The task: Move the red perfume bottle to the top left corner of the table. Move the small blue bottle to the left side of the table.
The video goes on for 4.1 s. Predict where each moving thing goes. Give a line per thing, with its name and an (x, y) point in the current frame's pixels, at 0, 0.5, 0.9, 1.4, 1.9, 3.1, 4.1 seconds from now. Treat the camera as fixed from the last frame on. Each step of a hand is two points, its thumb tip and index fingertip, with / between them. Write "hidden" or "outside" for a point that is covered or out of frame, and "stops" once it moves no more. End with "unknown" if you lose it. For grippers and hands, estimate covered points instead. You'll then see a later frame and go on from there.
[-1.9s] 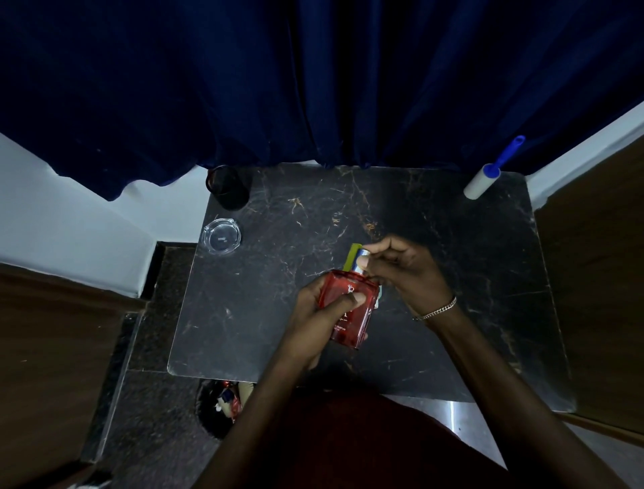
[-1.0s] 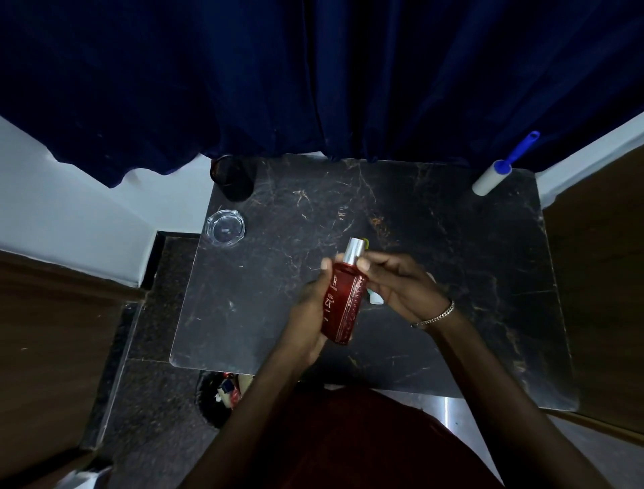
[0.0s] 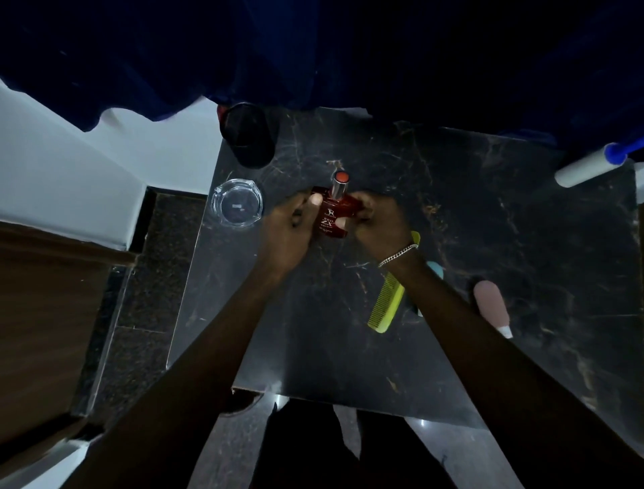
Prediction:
red perfume bottle: (335, 211) (314, 155) (311, 145) stops
small blue bottle: (429, 282) (429, 282) (429, 282) (429, 282) (429, 282) (429, 285) (308, 196)
left hand: (315, 195)/(321, 199) (297, 177)/(301, 145) (298, 168)/(298, 132) (306, 163)/(286, 123) (327, 218)/(315, 190) (430, 297)/(422, 295) (303, 215)/(295, 199)
right hand: (339, 225)/(341, 201) (318, 167)/(319, 143) (318, 157)/(315, 135) (317, 157)/(318, 123) (374, 211)/(388, 176) (437, 296)/(435, 291) (317, 207)/(322, 201)

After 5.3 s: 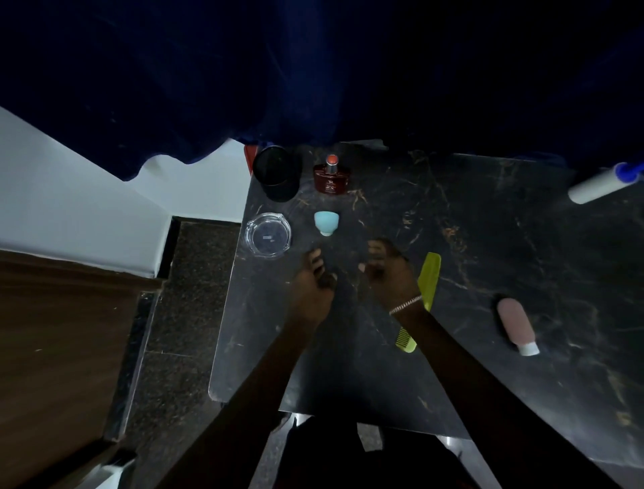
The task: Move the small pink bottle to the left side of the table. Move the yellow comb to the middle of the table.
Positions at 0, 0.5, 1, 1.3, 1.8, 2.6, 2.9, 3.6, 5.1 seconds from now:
small pink bottle: (517, 325) (517, 325) (517, 324) (519, 324) (481, 311) (335, 263) (321, 260) stops
yellow comb: (422, 300) (422, 300) (422, 300) (422, 300) (422, 300) (422, 300) (422, 300) (422, 300) (418, 285)
left hand: (330, 281)/(318, 255) (437, 346)/(427, 322) (509, 330)/(501, 331) (520, 337)/(517, 339) (476, 323)/(476, 322) (331, 276)/(324, 265) (313, 272)/(308, 261) (309, 273)/(307, 258) (427, 321)/(412, 308)
right hand: (363, 265)/(369, 245) (486, 335)/(489, 322) (533, 327)/(530, 321) (532, 331)/(525, 328) (493, 321)/(489, 313) (347, 273)/(349, 259) (334, 268)/(334, 256) (334, 274)/(337, 250) (422, 309)/(416, 307)

